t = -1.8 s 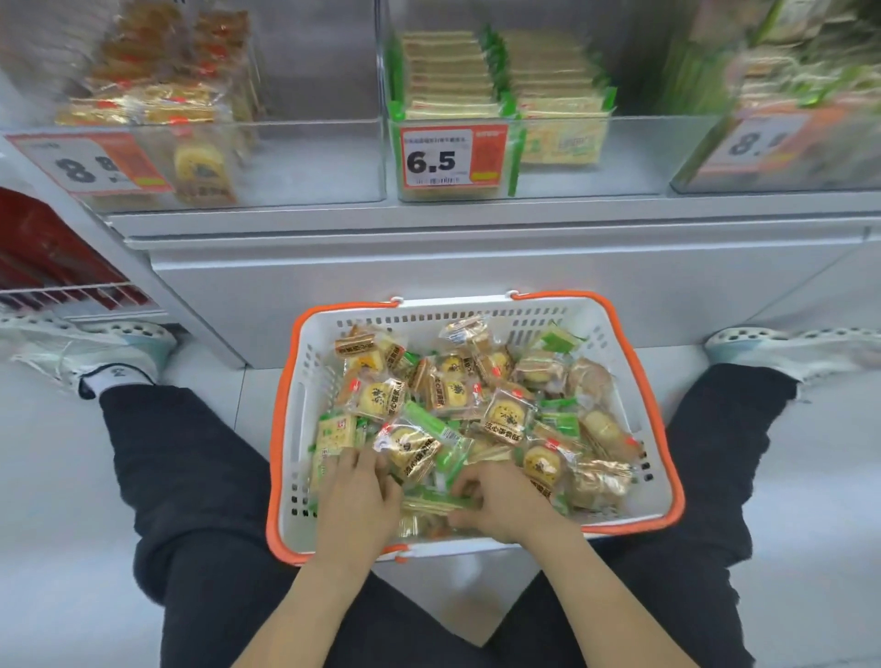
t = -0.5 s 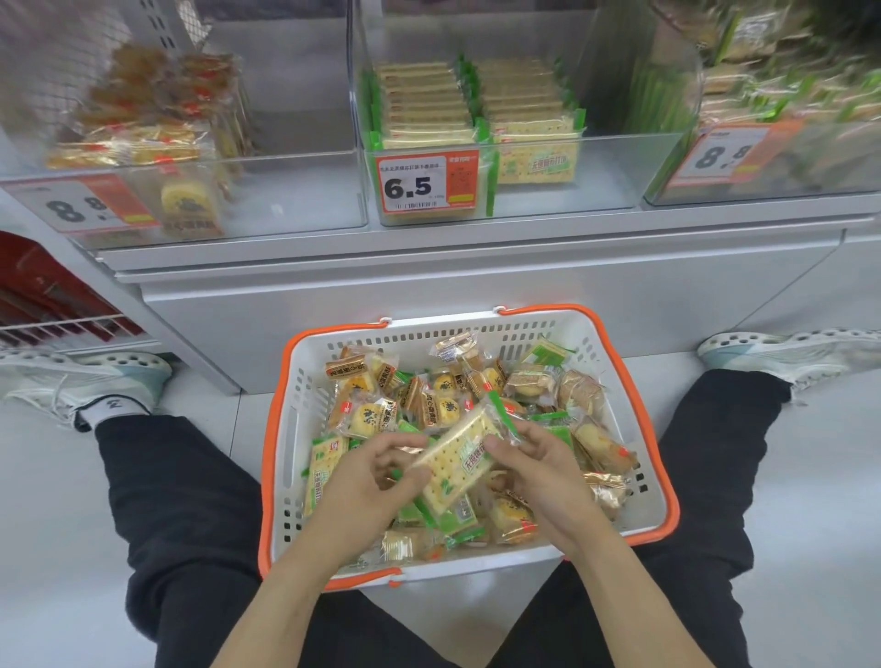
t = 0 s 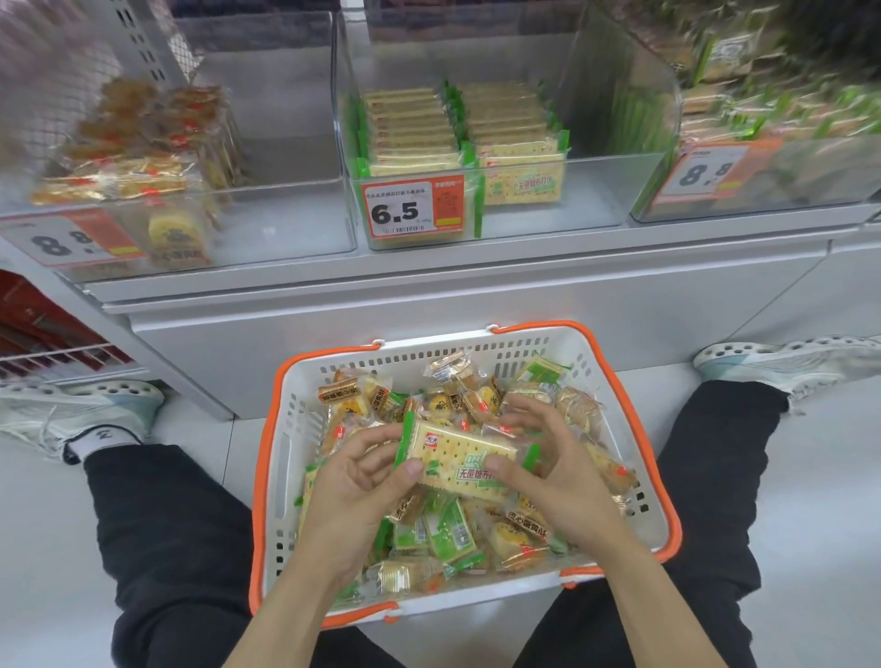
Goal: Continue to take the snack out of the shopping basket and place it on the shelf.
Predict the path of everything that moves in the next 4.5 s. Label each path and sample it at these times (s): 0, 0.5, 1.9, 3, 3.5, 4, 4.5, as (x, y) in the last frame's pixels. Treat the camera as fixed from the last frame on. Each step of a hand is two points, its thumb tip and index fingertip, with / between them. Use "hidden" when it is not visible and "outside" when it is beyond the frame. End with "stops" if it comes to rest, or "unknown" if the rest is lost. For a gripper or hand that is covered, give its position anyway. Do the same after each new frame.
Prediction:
green-edged cracker packet: (465, 461) (565, 208) (527, 196) stops
gold-wrapped round pastry: (394, 487) (394, 487) (394, 487) (408, 499) (393, 514) (349, 445) (212, 119)
left hand: (435, 467)/(407, 433) (442, 231)/(450, 212) (418, 320)/(432, 303) (369, 471)/(394, 473) (360, 479)/(363, 487) (326, 389)/(332, 396) (148, 114)/(160, 122)
right hand: (484, 462)/(502, 403) (592, 228)/(599, 198) (509, 332)/(513, 331) (432, 534)/(446, 528) (424, 551)/(436, 542) (344, 464)/(360, 417) (222, 139)/(211, 103)

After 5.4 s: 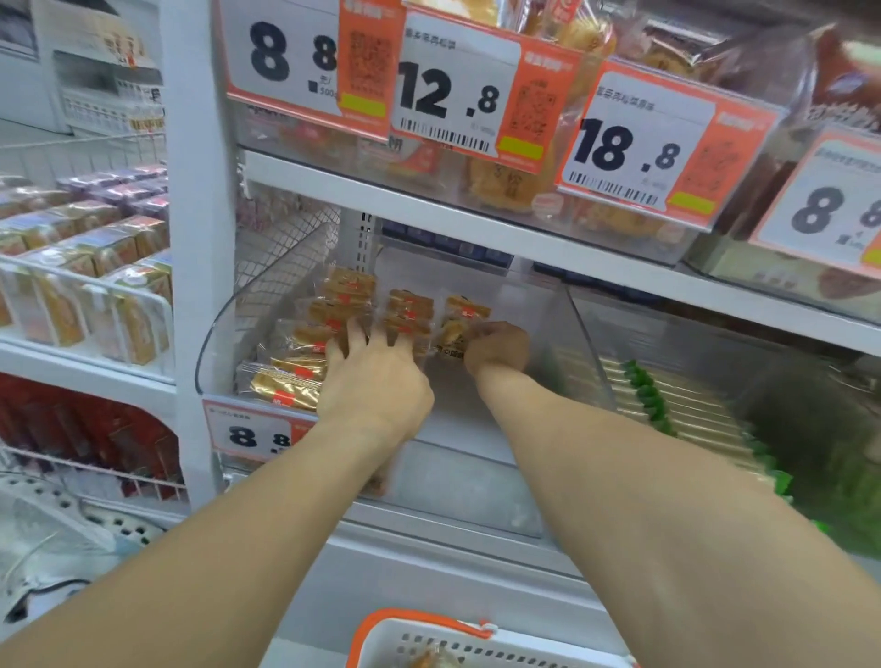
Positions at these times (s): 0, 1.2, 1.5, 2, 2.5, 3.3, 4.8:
green-edged cracker packet: hidden hidden outside outside outside outside (757, 541)
left hand: (413, 363)/(401, 337) outside outside outside outside outside (719, 431)/(676, 458)
right hand: (478, 334)/(473, 334) outside outside outside outside outside (784, 512)/(789, 517)

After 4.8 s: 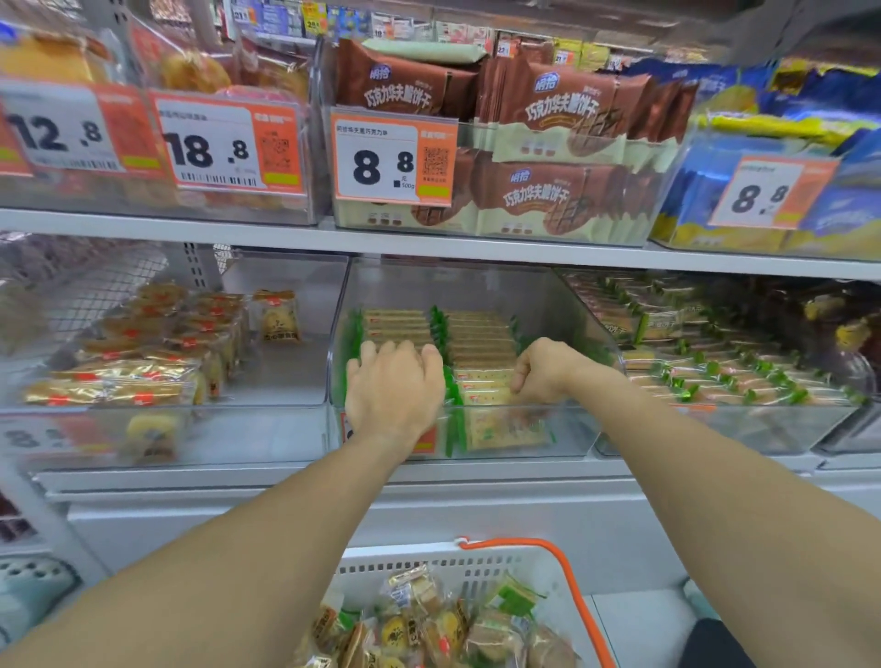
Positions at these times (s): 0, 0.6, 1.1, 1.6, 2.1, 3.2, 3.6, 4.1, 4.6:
green-edged cracker packet: hidden hidden outside outside outside (488, 662) (550, 408) (506, 389) (508, 414)
left hand: (422, 342)/(416, 372) outside outside outside outside (443, 622)/(434, 574) (405, 367)/(405, 370) (411, 372)/(405, 372) (410, 375)/(408, 374)
right hand: (515, 393)/(523, 396) outside outside outside outside outside/(512, 629) (565, 429)/(579, 406) (516, 396)/(511, 380) (508, 438)/(499, 382)

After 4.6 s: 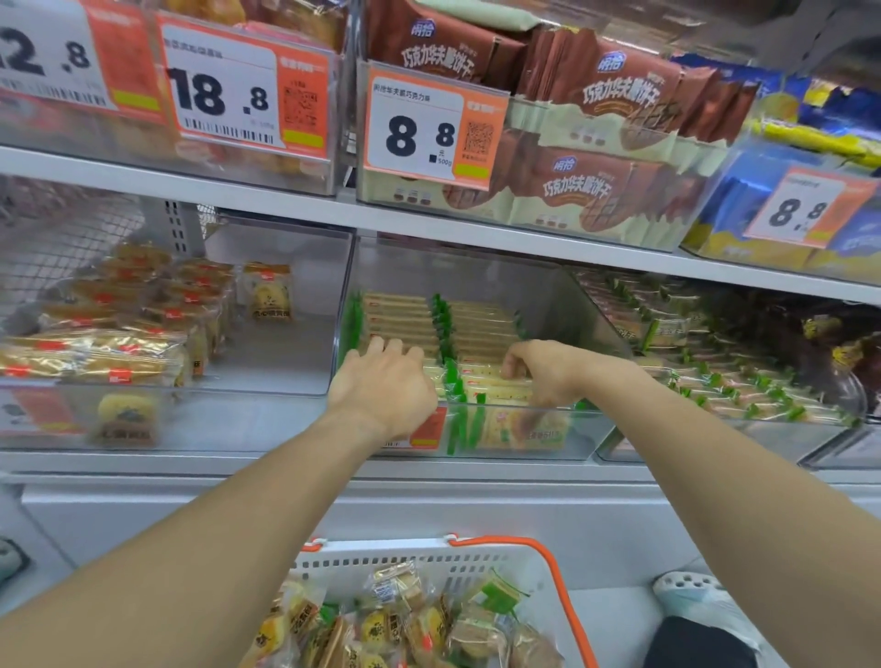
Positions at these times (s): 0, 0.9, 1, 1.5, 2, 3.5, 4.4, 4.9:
green-edged cracker packet: hidden hidden hidden outside outside outside (551, 620) (562, 338)
left hand: (418, 367)/(413, 365) (416, 366)/(406, 363) (414, 365)/(406, 361) (370, 475)/(398, 443) outside outside (503, 517)/(509, 556) (484, 361)/(464, 359)
right hand: (514, 439)/(505, 379) (487, 409)/(503, 367) (491, 377)/(510, 358) (453, 563)/(461, 577) outside outside (587, 642)/(594, 606) (563, 339)/(590, 344)

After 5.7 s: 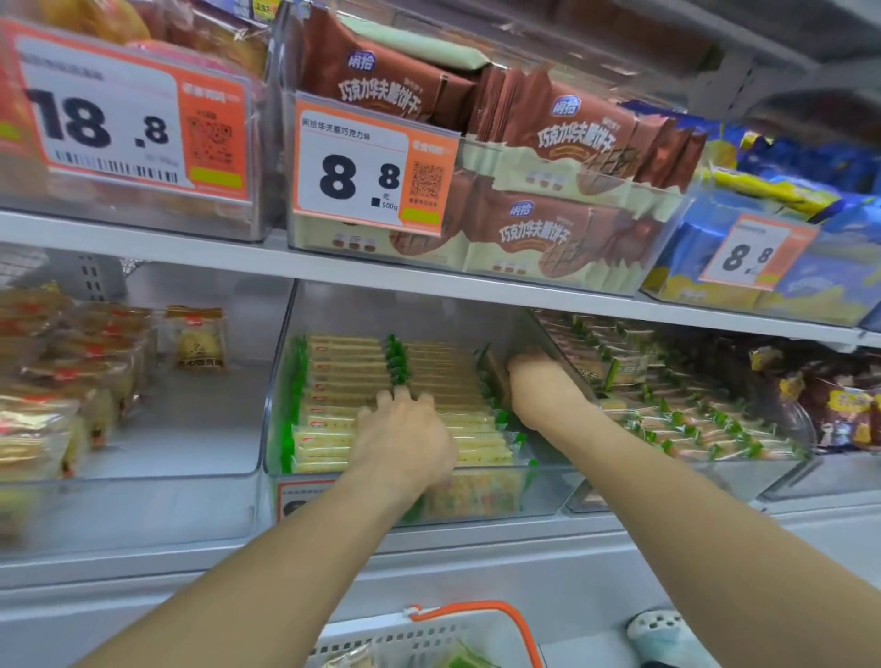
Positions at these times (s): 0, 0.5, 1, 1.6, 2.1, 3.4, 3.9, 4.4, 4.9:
gold-wrapped round pastry: outside outside outside outside outside (189, 354) stops
left hand: (430, 430)/(417, 404) (420, 594)/(423, 599) outside outside outside (8, 399)/outside outside outside outside
right hand: (529, 384)/(513, 369) outside/(466, 657) outside outside outside (223, 356)/(273, 319) (73, 499)/(18, 435) outside outside

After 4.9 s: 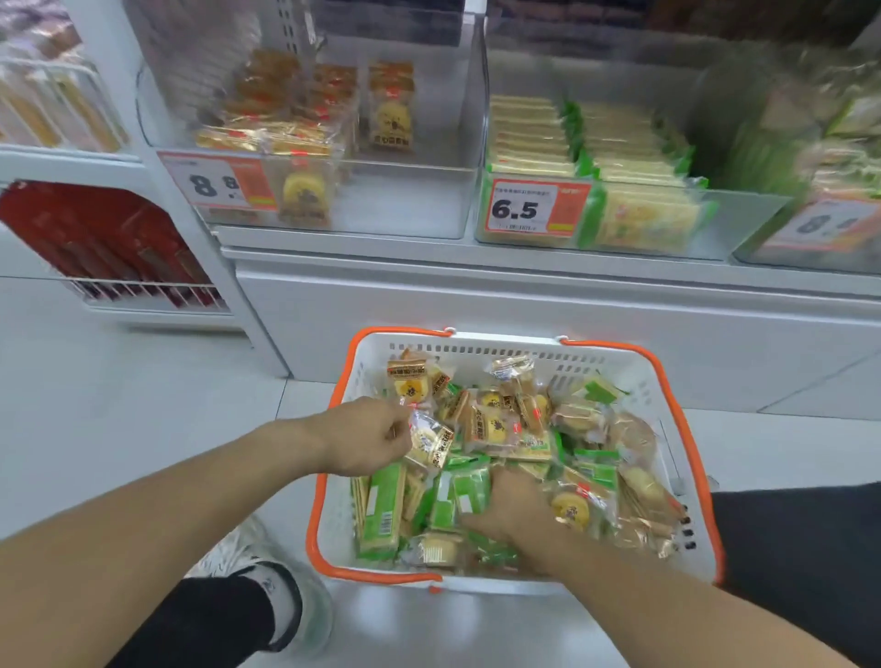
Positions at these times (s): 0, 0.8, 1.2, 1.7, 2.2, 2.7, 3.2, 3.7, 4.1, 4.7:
green-edged cracker packet: (475, 501) (575, 280) (633, 203) (752, 105) (675, 131) (679, 138) stops
gold-wrapped round pastry: (489, 424) (489, 424) (489, 424) (489, 424) (489, 424) (489, 424) (489, 424) (478, 416) (456, 341) (433, 195)
left hand: (411, 440)/(396, 449) (542, 286)/(537, 289) (602, 205)/(596, 199) (556, 254)/(565, 194) (536, 262)/(565, 191) (552, 237)/(576, 210) (505, 342)/(494, 329) (472, 360)/(463, 347) (465, 340)/(447, 343) (417, 198)/(405, 191)
right hand: (457, 521)/(491, 501) (569, 322)/(576, 249) (633, 230)/(625, 207) (745, 124)/(775, 105) (709, 134)/(699, 142) (688, 134)/(670, 141) (531, 457)/(512, 430) (485, 448)/(492, 411) (468, 373)/(445, 304) (460, 170)/(462, 165)

